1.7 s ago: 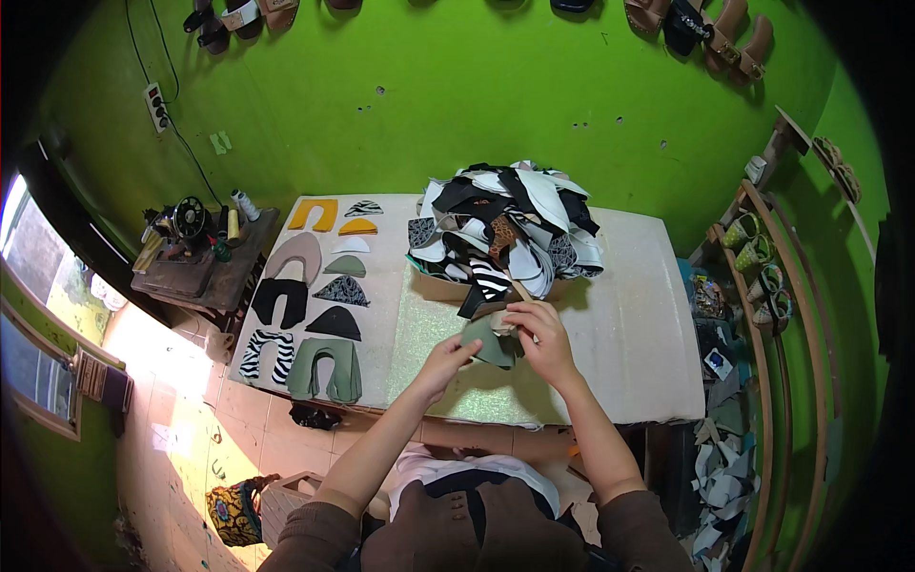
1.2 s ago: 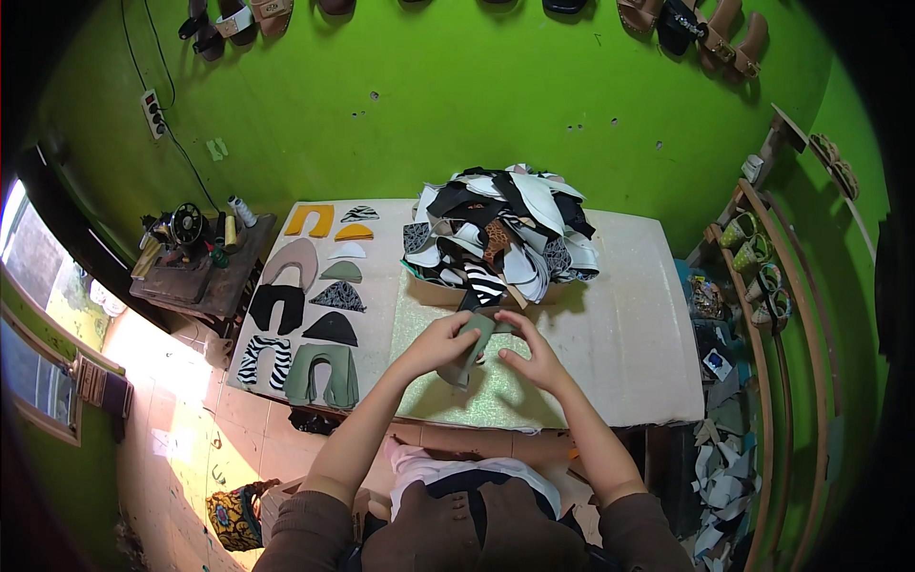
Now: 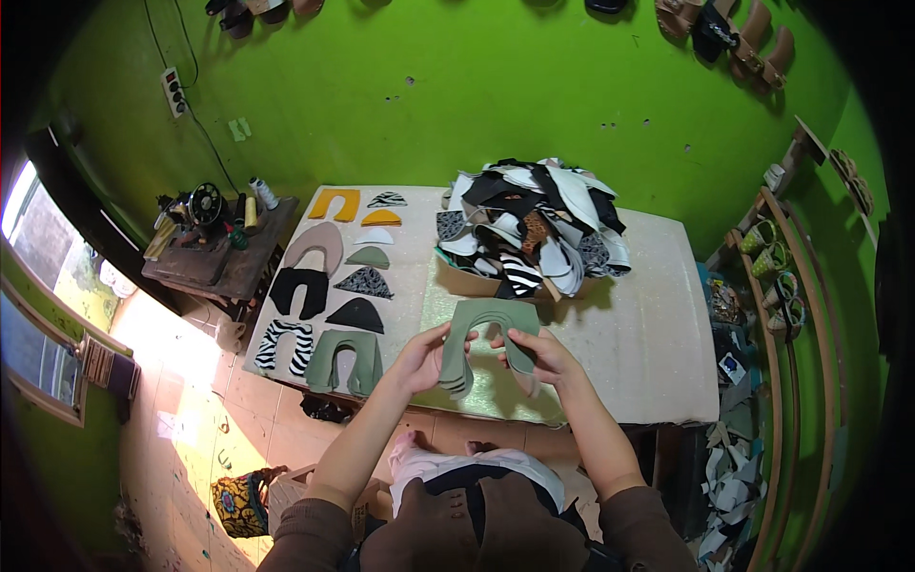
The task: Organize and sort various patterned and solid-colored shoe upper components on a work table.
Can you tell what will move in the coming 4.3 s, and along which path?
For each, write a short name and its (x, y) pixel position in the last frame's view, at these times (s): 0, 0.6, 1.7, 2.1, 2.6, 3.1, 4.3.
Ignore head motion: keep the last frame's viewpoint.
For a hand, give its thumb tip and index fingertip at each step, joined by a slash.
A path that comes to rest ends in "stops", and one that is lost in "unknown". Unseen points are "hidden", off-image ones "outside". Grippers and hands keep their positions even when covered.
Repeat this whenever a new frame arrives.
bunch of green U-shaped shoe uppers: (490, 329) (372, 358) (354, 353) (361, 354) (350, 349) stops
left hand: (447, 327)/(470, 327) (344, 357)/(355, 353) (344, 361)/(335, 336) (356, 349)/(349, 330) (338, 341)/(337, 334) (348, 353)/(342, 337) (362, 367)/(364, 341)
right hand: (512, 333)/(497, 329) (404, 359)/(395, 353) (385, 363)/(402, 339) (393, 349)/(401, 342) (385, 345)/(392, 340) (385, 356)/(394, 342) (365, 367)/(377, 340)

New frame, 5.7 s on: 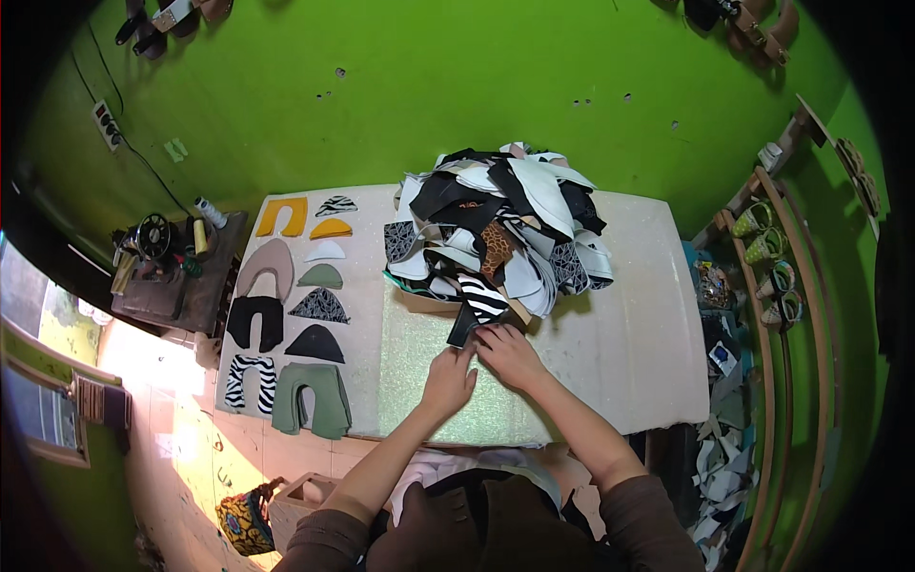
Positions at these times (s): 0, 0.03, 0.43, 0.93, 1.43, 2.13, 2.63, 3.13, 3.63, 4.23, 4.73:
green U-shaped shoe upper: (478, 340) (479, 342) (490, 351) (481, 391) (388, 406) (300, 391) (304, 389) (290, 388) stops
left hand: (473, 374)/(474, 352) (476, 374)/(476, 351) (492, 380)/(490, 365) (460, 391)/(455, 387) (373, 373)/(388, 373) (298, 388)/(305, 387) (302, 388)/(303, 381) (296, 389)/(287, 367) (322, 403)/(313, 374) (371, 367)/(366, 339) (432, 291)/(422, 263)
right hand: (485, 359)/(484, 348) (485, 361)/(484, 350) (500, 377)/(499, 366) (493, 393)/(497, 379) (415, 389)/(403, 381) (345, 388)/(337, 379) (354, 384)/(354, 375) (342, 390)/(340, 370) (332, 399)/(330, 373) (428, 357)/(426, 338) (453, 279)/(446, 253)

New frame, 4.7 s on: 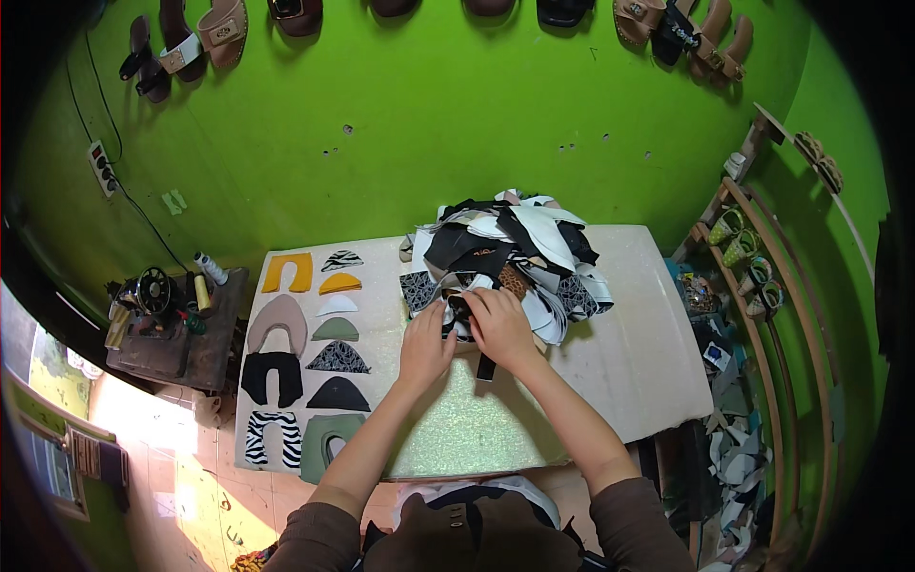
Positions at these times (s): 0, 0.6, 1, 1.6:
black and grey patterned shoe upper: (460, 305) (474, 288) (483, 249) (472, 281)
left hand: (454, 332)/(442, 306) (461, 319)/(451, 298) (450, 262)/(445, 257) (436, 272)/(434, 272)
right hand: (475, 319)/(468, 295) (499, 282)/(492, 274) (516, 228)/(513, 222) (506, 252)/(504, 252)

